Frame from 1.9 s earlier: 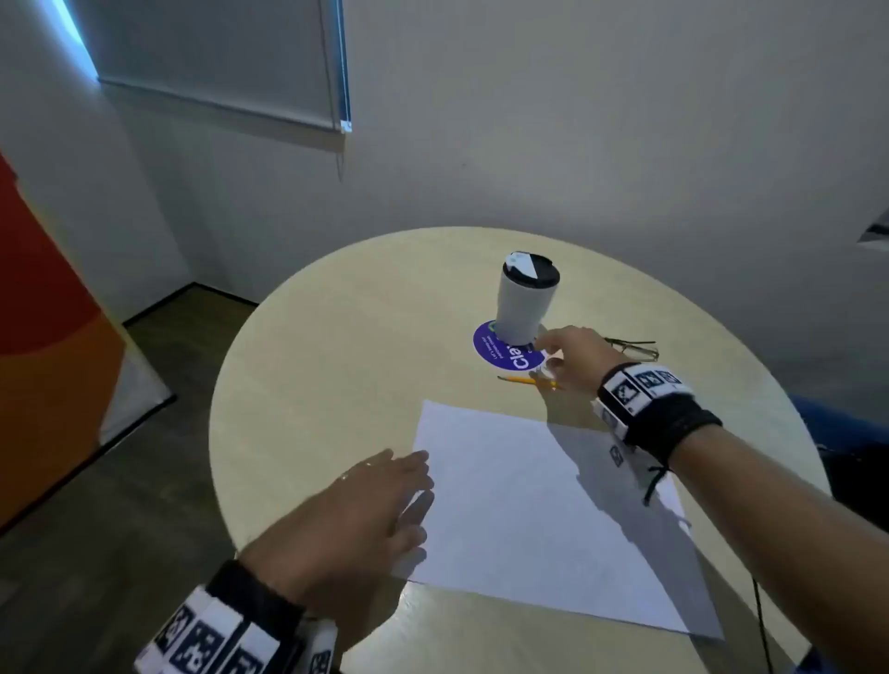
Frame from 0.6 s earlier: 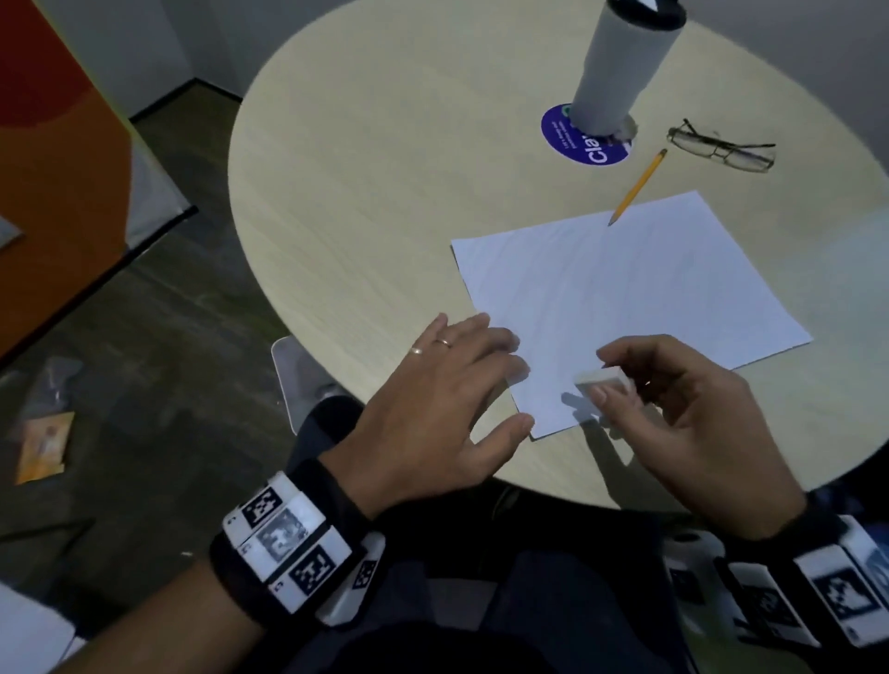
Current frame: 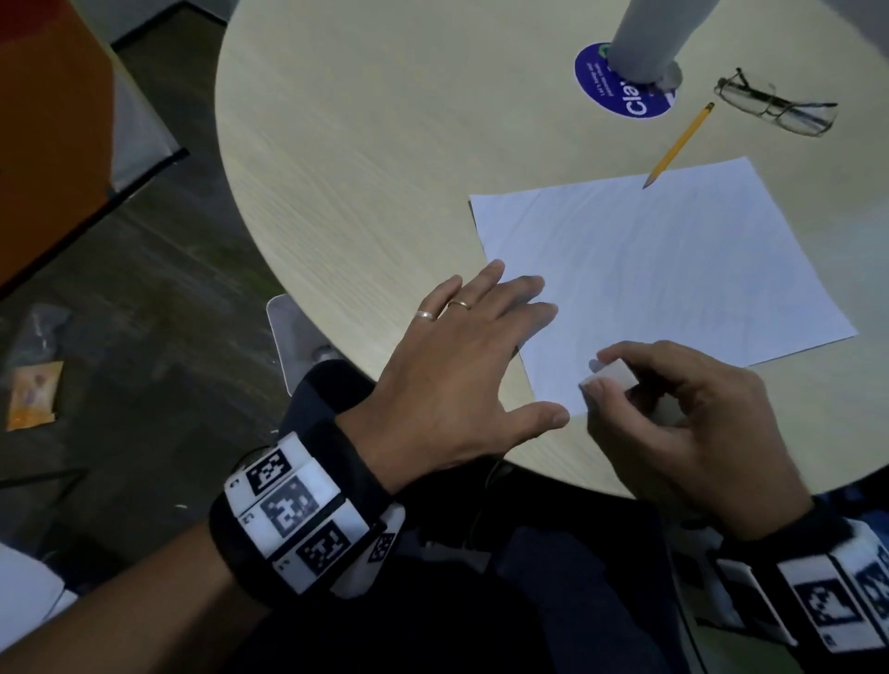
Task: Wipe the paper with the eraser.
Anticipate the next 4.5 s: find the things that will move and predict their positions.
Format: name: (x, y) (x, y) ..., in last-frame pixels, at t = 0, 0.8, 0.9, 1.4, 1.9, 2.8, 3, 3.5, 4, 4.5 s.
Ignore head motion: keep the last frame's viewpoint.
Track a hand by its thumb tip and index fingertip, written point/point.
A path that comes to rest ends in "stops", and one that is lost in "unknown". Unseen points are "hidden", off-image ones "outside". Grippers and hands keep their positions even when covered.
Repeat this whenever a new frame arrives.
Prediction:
white eraser: (610, 377) (663, 356) (661, 359) (648, 400) (621, 427) (659, 382) (682, 353) (718, 384) (737, 358) (725, 349)
white sheet of paper: (650, 271) (625, 268) (621, 275) (623, 275) (618, 272) (581, 257) (540, 256) (543, 265) stops
left hand: (570, 412)/(552, 309) (559, 441)/(562, 358) (559, 433)/(565, 380) (583, 344)/(568, 306) (606, 323)/(594, 255) (595, 338)/(561, 260) (590, 349)/(541, 288) (599, 347)/(578, 268) stops
right hand: (595, 389)/(598, 376) (650, 362)/(654, 350) (650, 366)/(653, 356) (635, 412)/(636, 406) (603, 437)/(610, 434) (669, 392)/(653, 391) (678, 362)/(677, 368) (704, 391)/(709, 414) (723, 362)/(719, 388) (712, 355)/(710, 385)

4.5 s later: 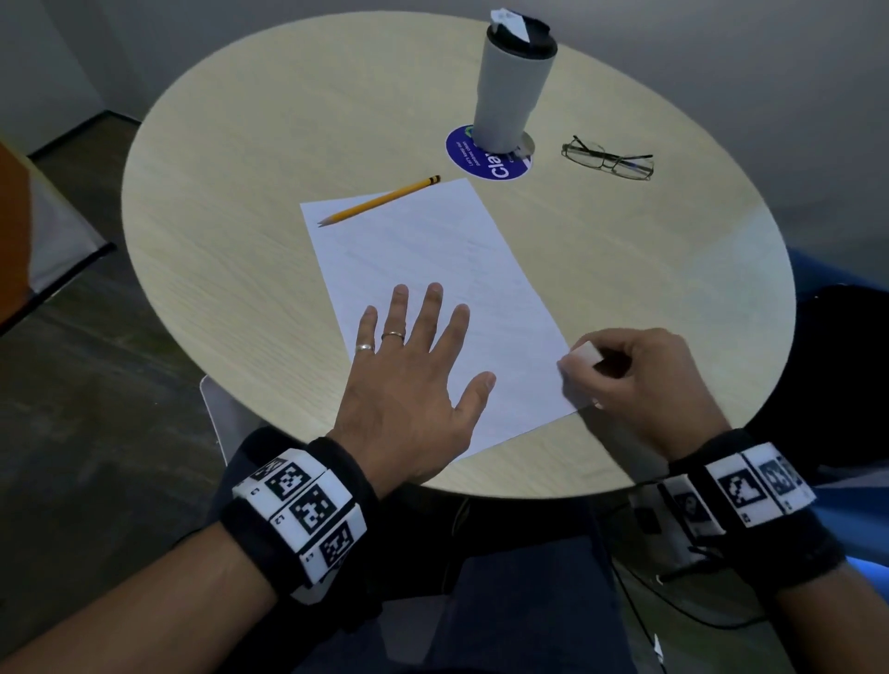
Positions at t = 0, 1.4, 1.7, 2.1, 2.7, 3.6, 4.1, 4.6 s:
white eraser: (585, 356) (576, 366) (596, 355) (580, 383) (555, 385) (547, 402) (586, 380) (553, 399)
left hand: (485, 372)/(461, 306) (486, 372)/(461, 305) (488, 373)/(464, 307) (478, 369)/(469, 324) stops
right hand: (577, 363)/(579, 388) (565, 375)/(571, 391) (586, 362)/(591, 390) (565, 382)/(576, 391) (543, 391)/(552, 397) (535, 409)/(543, 416) (568, 387)/(578, 395) (540, 408)/(547, 412)

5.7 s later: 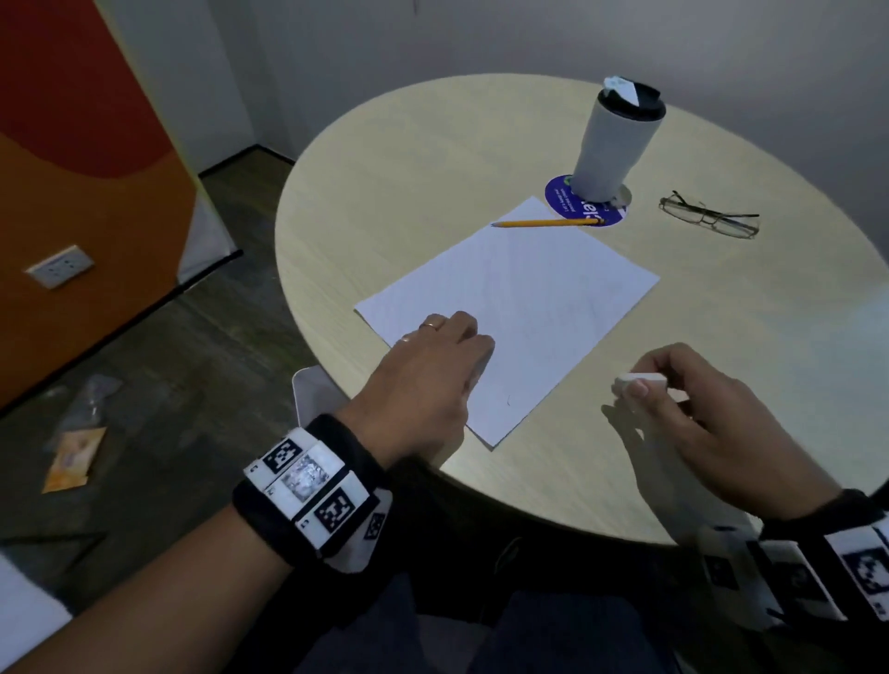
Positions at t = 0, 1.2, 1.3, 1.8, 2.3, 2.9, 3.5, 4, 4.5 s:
white eraser: (640, 381) (601, 388) (603, 387) (608, 388) (608, 387) (604, 387) (604, 384) (610, 383) (618, 379)
white sheet of paper: (511, 306) (581, 308) (624, 306) stops
yellow pencil: (547, 222) (547, 222) (547, 222) (547, 222) (547, 222) (547, 222) (547, 222) (683, 186) (668, 205)
left hand: (455, 379)/(474, 376) (475, 424)/(504, 357) (465, 386)/(468, 311) (455, 314)/(446, 247) (479, 295)/(474, 240) (502, 289)/(506, 261) (527, 256)/(514, 241) (612, 221)/(617, 212) (615, 213)/(613, 215)
right hand: (637, 381)/(638, 390) (600, 390)/(615, 407) (600, 392)/(615, 410) (601, 390)/(621, 412) (601, 388)/(626, 413) (599, 389)/(612, 411) (600, 378)/(613, 406) (607, 376)/(605, 385) (610, 377)/(615, 400)

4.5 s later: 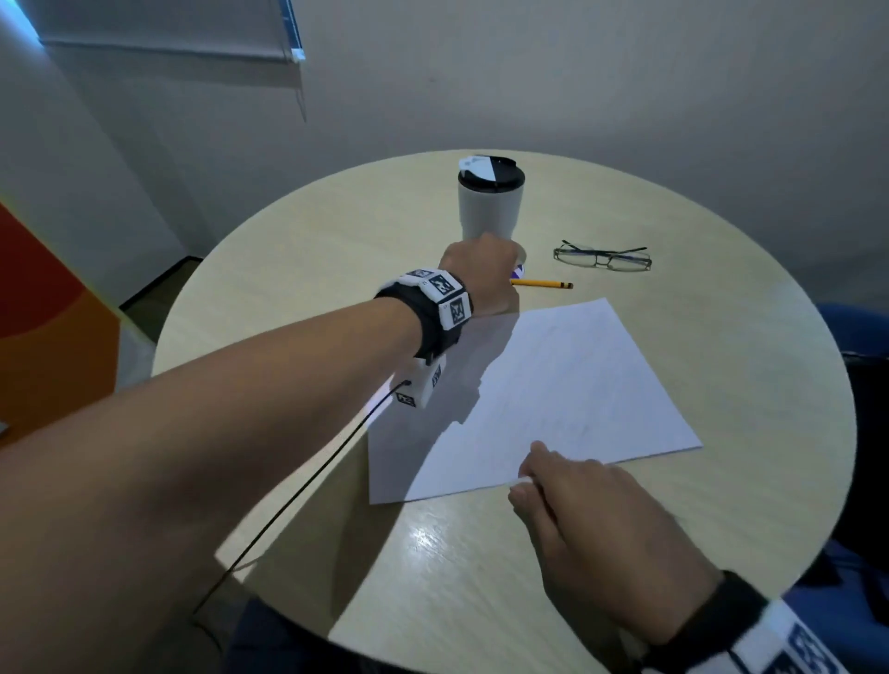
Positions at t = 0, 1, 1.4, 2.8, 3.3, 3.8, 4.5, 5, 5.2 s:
white eraser: (524, 481) (611, 434) (611, 434) hidden (619, 435) (554, 510) (475, 551) (478, 569) (502, 559)
white sheet of paper: (521, 396) (521, 396) (521, 396) (521, 396) (521, 396) (525, 449) (515, 454) (520, 455) (522, 457)
left hand: (500, 283)/(500, 285) (512, 623)/(449, 491) (563, 637)/(539, 505) unknown
right hand: (512, 482)/(527, 505) (613, 430)/(612, 444) (616, 429)/(615, 441) unknown

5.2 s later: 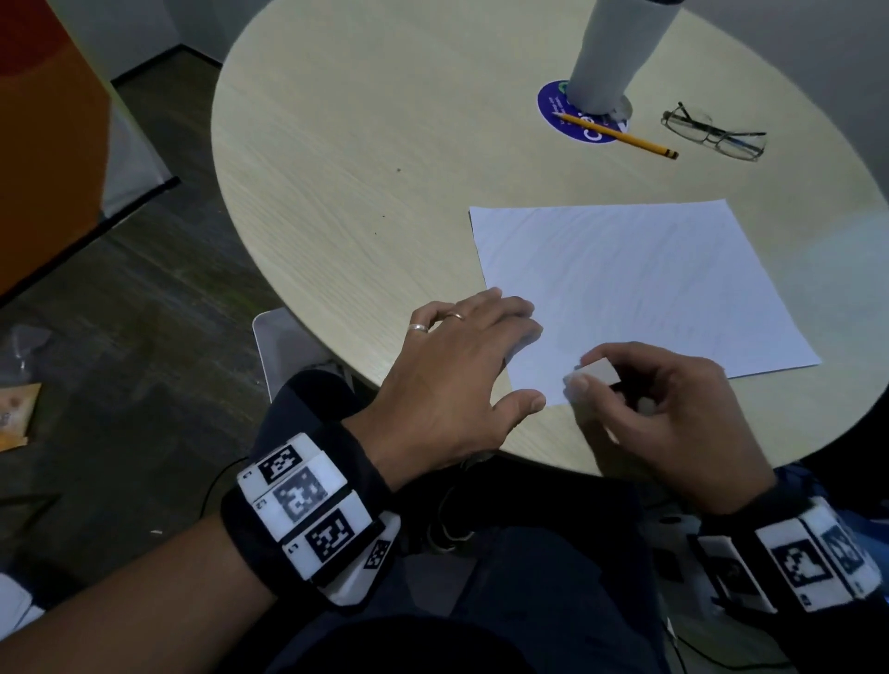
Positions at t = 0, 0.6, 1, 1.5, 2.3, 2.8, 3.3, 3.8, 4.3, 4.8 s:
white eraser: (594, 374) (583, 357) (559, 355) (603, 332) (616, 333) (568, 350) (623, 351) (586, 363) (623, 361) (576, 384)
left hand: (545, 393)/(538, 330) (546, 391)/(536, 316) (547, 393)/(537, 315) (546, 391)/(537, 319) (552, 382)/(538, 304) stops
right hand: (574, 384)/(581, 383) (564, 369)/(566, 366) (545, 367)/(549, 370) (591, 336)/(587, 327) (600, 339)/(606, 359) (557, 357)/(564, 375) (602, 357)/(610, 373) (573, 371)/(580, 384) (602, 367)/(611, 378) (559, 396)/(571, 412)

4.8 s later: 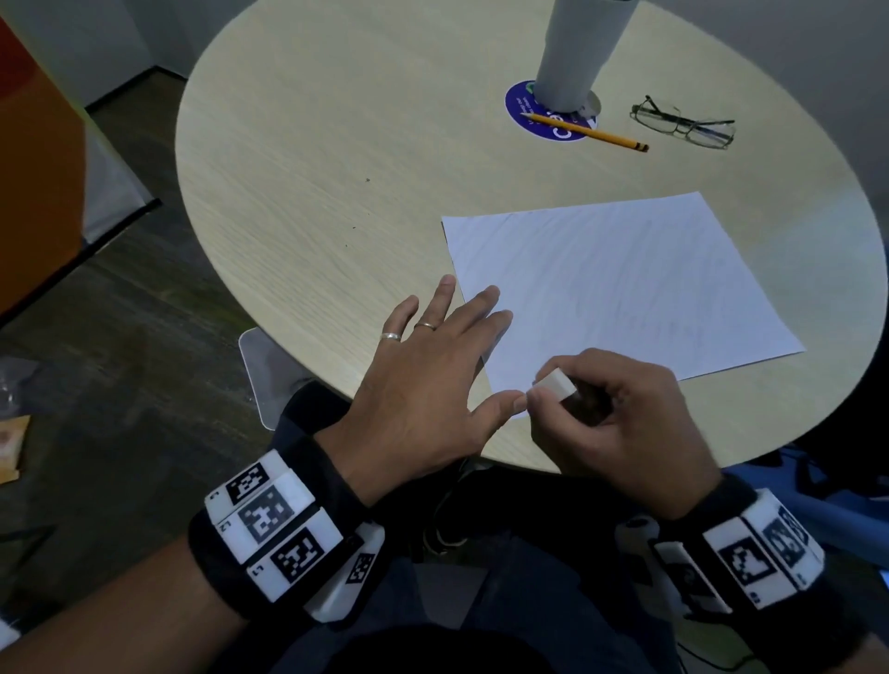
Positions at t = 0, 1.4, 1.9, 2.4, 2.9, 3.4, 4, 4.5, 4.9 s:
white eraser: (554, 385) (581, 362) (550, 373) (601, 342) (594, 337) (601, 336) (585, 351) (607, 339) (573, 364)
white sheet of paper: (611, 290) (608, 289) (614, 290) (611, 290) (612, 259) (617, 299) stops
left hand: (528, 392)/(510, 311) (528, 392)/(509, 312) (531, 390)/(514, 311) (527, 391)/(514, 310) (526, 387)/(511, 310) (544, 403)/(519, 315) stops
right hand: (538, 398)/(550, 414) (565, 371)/(577, 386) (534, 386)/(548, 400) (586, 349)/(595, 362) (578, 345)/(586, 363) (580, 342)/(590, 346) (568, 360)/(576, 373) (589, 344)/(597, 364) (559, 371)/(566, 386)

